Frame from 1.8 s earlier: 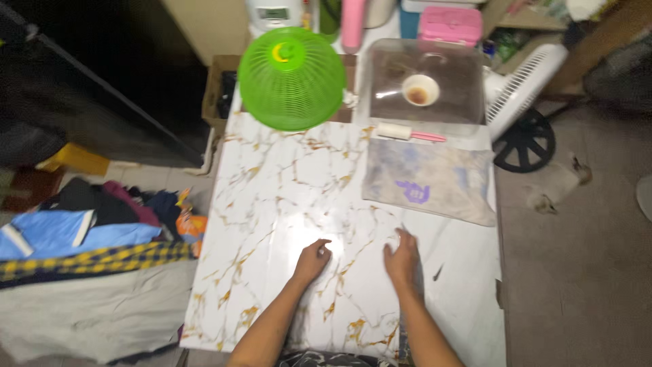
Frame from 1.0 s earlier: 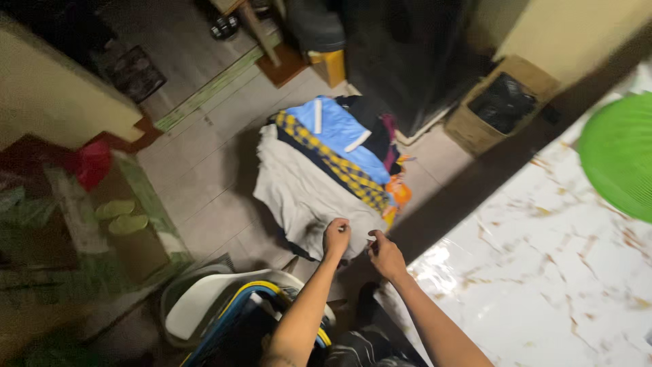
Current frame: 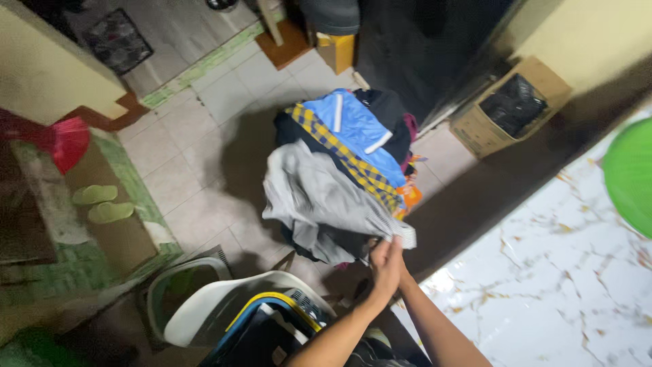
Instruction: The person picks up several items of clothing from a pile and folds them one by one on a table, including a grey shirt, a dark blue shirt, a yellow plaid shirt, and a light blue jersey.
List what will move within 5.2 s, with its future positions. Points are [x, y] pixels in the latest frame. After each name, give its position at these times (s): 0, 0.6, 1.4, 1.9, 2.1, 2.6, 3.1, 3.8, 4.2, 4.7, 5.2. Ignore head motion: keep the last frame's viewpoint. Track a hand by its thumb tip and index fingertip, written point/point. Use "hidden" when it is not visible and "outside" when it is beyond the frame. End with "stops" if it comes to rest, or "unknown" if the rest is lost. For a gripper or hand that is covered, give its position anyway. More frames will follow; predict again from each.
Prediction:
grey striped button-up shirt: [328, 199] [651, 366] outside outside outside [614, 330] [648, 354] [635, 333] [643, 334] [635, 347] [631, 356]
left hand: [391, 234]/[393, 245] [547, 332]/[545, 279] outside outside [563, 276]/[595, 249] [434, 265]/[441, 252] [429, 252]/[443, 237] [448, 201]/[431, 179] [506, 249]/[494, 213] [457, 238]/[448, 233] [459, 237]/[449, 230]
right hand: [380, 246]/[385, 228] [598, 328]/[602, 317] outside outside outside outside outside outside outside outside outside

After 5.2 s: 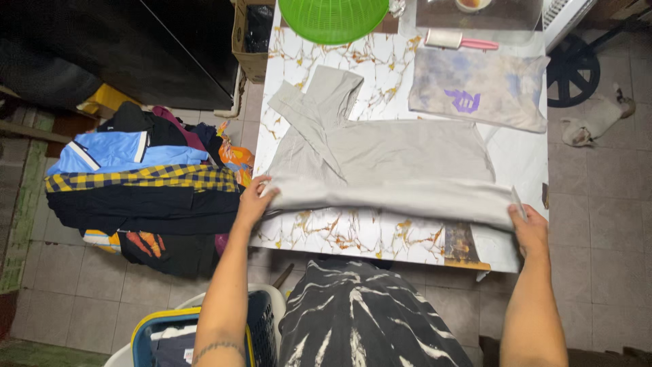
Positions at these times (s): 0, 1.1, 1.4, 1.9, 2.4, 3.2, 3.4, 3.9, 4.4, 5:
grey striped button-up shirt: [387, 168] [410, 97] [376, 177] [371, 183] [381, 181] [389, 180] [385, 184] [377, 178] [374, 182] [377, 189]
left hand: [272, 189]/[269, 189] [238, 106]/[219, 84] [272, 206]/[266, 197] [272, 195]/[266, 187] [311, 125]/[314, 119] [372, 163]/[376, 155] [391, 171]/[391, 159] [347, 215]/[340, 209] [311, 208]/[306, 213] [283, 217]/[259, 224]
right hand: [510, 203]/[506, 206] [579, 117]/[585, 125] [490, 210]/[500, 210] [473, 229]/[488, 219] [391, 235]/[393, 222] [366, 227]/[379, 193] [394, 213]/[394, 205] [466, 210]/[472, 202] [482, 224]/[490, 225] [481, 236]/[496, 237]

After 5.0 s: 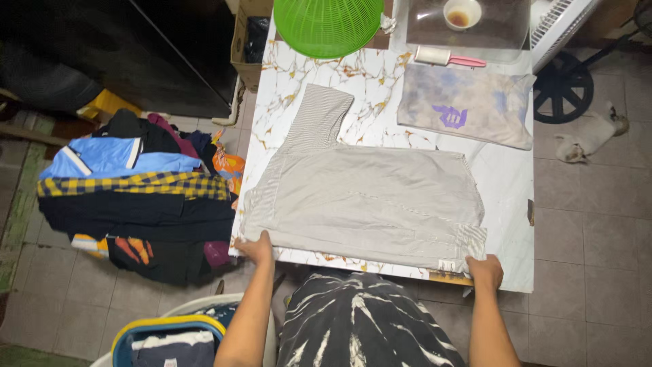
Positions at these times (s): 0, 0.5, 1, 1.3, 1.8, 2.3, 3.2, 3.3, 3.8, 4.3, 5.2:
grey striped button-up shirt: [362, 204] [365, 201] [366, 200] [371, 199] [363, 217] [365, 217] [361, 216] [359, 217] [357, 228] [365, 225] [368, 221]
left hand: [266, 228]/[242, 235] [301, 162]/[292, 142] [304, 147]/[295, 143] [306, 137]/[302, 137] [281, 176]/[283, 180] [278, 199]/[274, 198] [327, 179]/[331, 164] [331, 213]/[343, 195] [322, 284]/[331, 270] [313, 231]/[315, 226] [330, 223]/[326, 203]
right hand: [466, 256]/[482, 258] [444, 187]/[456, 168] [454, 167]/[453, 153] [459, 163]/[463, 162] [471, 219]/[471, 215] [457, 245]/[446, 230] [374, 228]/[376, 219] [385, 215]/[375, 211] [407, 247]/[394, 232] [450, 241]/[437, 220] [467, 224]/[494, 227]

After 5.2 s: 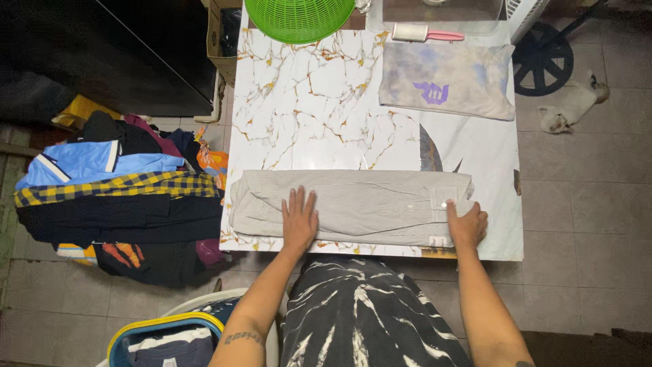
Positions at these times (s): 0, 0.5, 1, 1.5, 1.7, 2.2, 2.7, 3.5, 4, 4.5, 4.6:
grey striped button-up shirt: [354, 207] [383, 202] [338, 196] [322, 203] [322, 204] [315, 208] [321, 208] [458, 137] [459, 76] [465, 77] [445, 74]
left hand: [314, 212]/[310, 192] [341, 220]/[338, 199] [280, 190]/[308, 186] [272, 207]/[272, 194] [266, 205]/[266, 194] [308, 220]/[305, 202] [324, 196]/[321, 189] [449, 105]/[442, 85] [431, 64]/[420, 49] [428, 73]/[415, 59] [421, 97]/[411, 84]
right hand: [452, 203]/[479, 204] [477, 193]/[479, 188] [314, 219]/[316, 191] [355, 222]/[363, 213] [354, 221]/[371, 209] [339, 227]/[355, 204] [351, 214]/[345, 201] [530, 132]/[525, 123] [530, 50]/[533, 38] [534, 71]/[556, 57] [522, 93]/[543, 78]

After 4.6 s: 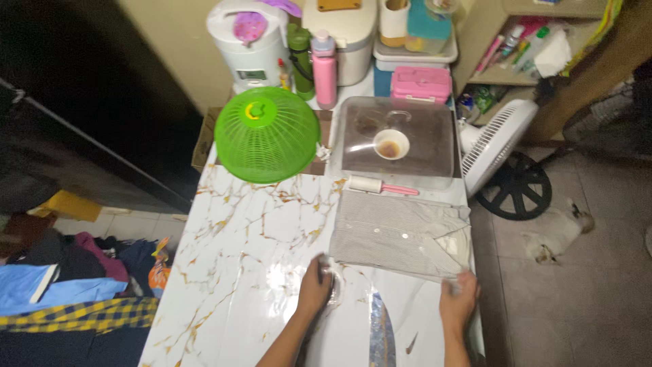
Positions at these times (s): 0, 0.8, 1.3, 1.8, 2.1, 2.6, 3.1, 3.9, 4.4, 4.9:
dark blue printed T-shirt: [76, 347] [76, 347] [96, 343] [110, 350] [78, 354] [154, 347] [206, 306] [289, 362] [292, 298] [298, 302]
left hand: [328, 274]/[321, 256] outside outside [39, 363]/outside outside outside outside outside [100, 239]/[78, 203] outside
right hand: [442, 280]/[461, 268] outside outside outside outside outside outside outside [349, 303]/[371, 280] outside

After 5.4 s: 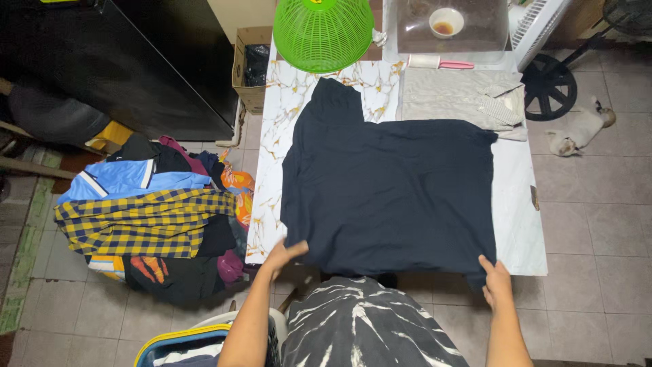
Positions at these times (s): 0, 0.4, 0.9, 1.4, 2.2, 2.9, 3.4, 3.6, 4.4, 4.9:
dark blue printed T-shirt: [389, 194] [390, 175] [407, 138] [378, 177] [384, 172] [385, 191] [390, 171] [391, 167] [399, 166] [412, 180]
left hand: [299, 238]/[283, 232] [283, 194]/[292, 191] [233, 142]/[243, 132] [300, 242]/[292, 246] [273, 218]/[274, 207] [276, 256]/[280, 256] [297, 173]/[291, 178] [288, 203]/[277, 197] [246, 165]/[249, 165] [252, 129]/[250, 131]
right hand: [479, 252]/[481, 251] [499, 202]/[498, 197] [574, 163]/[570, 145] [491, 250]/[500, 239] [509, 268]/[505, 241] [503, 281]/[496, 269] [502, 205]/[505, 209] [502, 224]/[507, 222] [614, 189]/[616, 199] [610, 142]/[617, 145]

